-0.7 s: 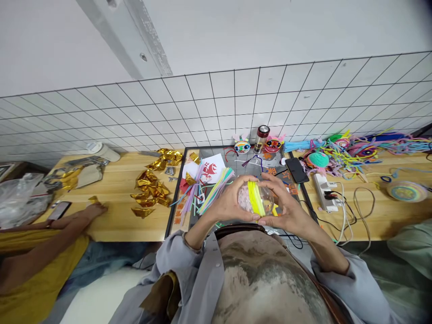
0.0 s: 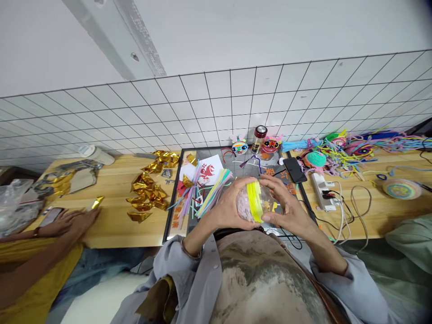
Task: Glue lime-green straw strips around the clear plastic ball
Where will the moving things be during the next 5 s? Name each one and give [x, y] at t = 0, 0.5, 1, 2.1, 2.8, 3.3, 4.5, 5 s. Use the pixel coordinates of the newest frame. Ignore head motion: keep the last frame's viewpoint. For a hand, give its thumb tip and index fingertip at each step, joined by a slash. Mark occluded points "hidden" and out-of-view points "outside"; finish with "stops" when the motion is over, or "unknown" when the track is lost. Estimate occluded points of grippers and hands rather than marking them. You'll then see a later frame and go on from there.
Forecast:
clear plastic ball with lime-green band: [254, 202] [256, 200] [256, 199] [258, 198] [258, 199] [256, 201] [254, 193] [253, 191]
left hand: [258, 228]/[254, 180] [258, 223]/[257, 179] [258, 220]/[259, 183] [264, 223]/[258, 182] [262, 223]/[258, 185] [261, 229]/[252, 186] [247, 192]/[250, 176] [249, 186]/[249, 176]
right hand: [261, 215]/[257, 183] [255, 216]/[255, 187] [260, 211]/[258, 190] [254, 218]/[259, 183] [256, 216]/[259, 189] [280, 192]/[264, 180] [278, 182]/[262, 174] [254, 188]/[261, 169]

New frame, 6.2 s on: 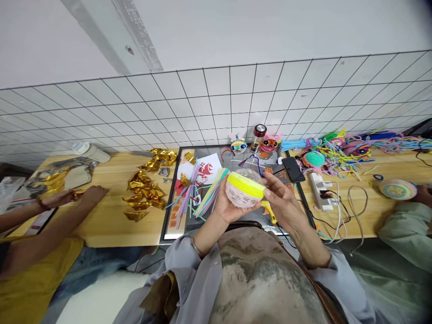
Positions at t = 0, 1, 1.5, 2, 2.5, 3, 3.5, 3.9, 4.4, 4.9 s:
clear plastic ball with lime-green band: [245, 188] [246, 189] [246, 189] [247, 188] [247, 189] [249, 189] [249, 191] [250, 190] [254, 192] [254, 193]
left hand: [229, 173]/[251, 176] [230, 175]/[250, 174] [229, 175]/[249, 175] [229, 174]/[252, 174] [231, 174]/[251, 173] [232, 174]/[253, 174] [234, 175]/[249, 176] [237, 174]/[250, 176] [242, 180]/[245, 177] [251, 190]/[250, 176]
right hand: [264, 190]/[263, 174] [263, 196]/[259, 192] [263, 195]/[257, 193] [265, 195]/[263, 180] [264, 197]/[259, 189] [266, 200]/[267, 185] [264, 203]/[260, 189] [263, 203]/[261, 184] [256, 205]/[255, 192] [256, 205]/[256, 192]

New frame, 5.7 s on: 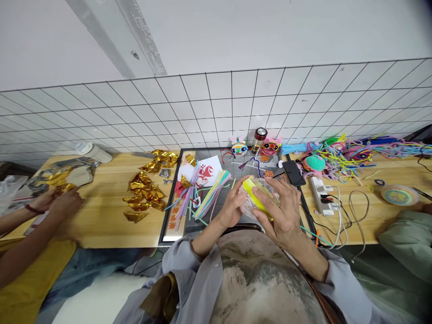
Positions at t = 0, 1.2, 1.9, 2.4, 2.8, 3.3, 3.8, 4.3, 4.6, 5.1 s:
clear plastic ball with lime-green band: [257, 196] [240, 188] [250, 190] [255, 192] [255, 195] [254, 194] [240, 191] [235, 191] [233, 193] [235, 196]
left hand: [245, 194]/[252, 180] [222, 180]/[246, 178] [232, 180]/[252, 179] [238, 183]/[257, 181] [245, 187]/[253, 182] [245, 192]/[250, 181] [231, 183]/[251, 181] [234, 185]/[246, 180] [238, 186]/[248, 181] [232, 184]/[244, 179]
right hand: [256, 207]/[253, 189] [264, 212]/[263, 193] [265, 206]/[262, 191] [267, 207]/[265, 190] [271, 210]/[268, 199] [271, 212]/[268, 201] [267, 216]/[273, 194] [258, 211]/[260, 189] [255, 215]/[254, 193] [259, 216]/[255, 198]

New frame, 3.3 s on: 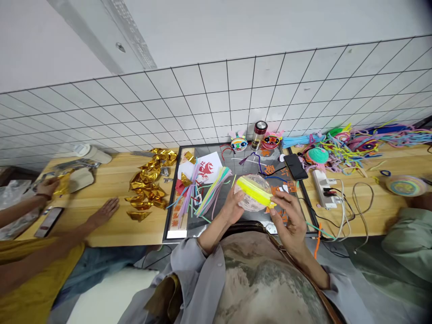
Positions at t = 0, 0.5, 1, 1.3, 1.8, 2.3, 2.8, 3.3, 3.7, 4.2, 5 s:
clear plastic ball with lime-green band: [254, 193] [240, 189] [235, 190] [233, 191] [236, 194] [236, 194] [240, 191] [256, 196] [261, 202] [263, 208] [251, 216]
left hand: [245, 191]/[250, 179] [231, 182]/[251, 179] [234, 183]/[246, 177] [237, 184]/[248, 179] [232, 182]/[244, 177] [239, 185]/[249, 179] [226, 177]/[246, 177] [262, 215]/[254, 181] [264, 217]/[260, 187] [265, 224]/[265, 193] [256, 238]/[251, 201]
right hand: [272, 210]/[269, 199] [268, 215]/[273, 194] [259, 211]/[260, 188] [255, 215]/[253, 192] [259, 216]/[254, 198] [258, 213]/[254, 196] [264, 205]/[258, 188] [282, 198]/[273, 190] [267, 208]/[264, 190] [264, 207]/[258, 197] [258, 186]/[258, 190]

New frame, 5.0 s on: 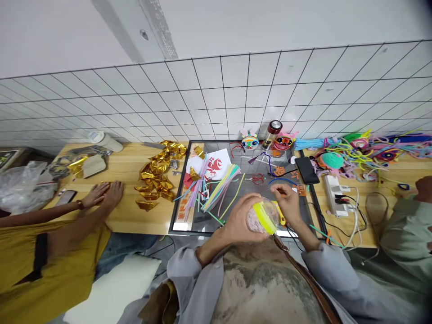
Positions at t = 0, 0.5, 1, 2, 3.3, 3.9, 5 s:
clear plastic ball with lime-green band: [263, 217] [254, 224] [255, 216] [265, 203] [249, 188] [246, 188] [252, 190]
lime-green straw strip: [235, 196] [235, 196] [226, 193] [368, 239] [305, 207] [275, 195] [214, 198]
yellow hot glue gun: [279, 212] [279, 212] [279, 212] [279, 212] hidden [270, 204] hidden
left hand: [267, 239]/[264, 201] [259, 249]/[253, 207] [259, 239]/[253, 200] [269, 221]/[266, 185] [254, 205]/[247, 170] [251, 203]/[243, 170] [258, 209]/[251, 174]
right hand: [270, 186]/[269, 191] [234, 186]/[233, 182] [235, 180]/[236, 175] [328, 222]/[319, 212] [272, 197]/[270, 198] [264, 200]/[266, 198] unknown

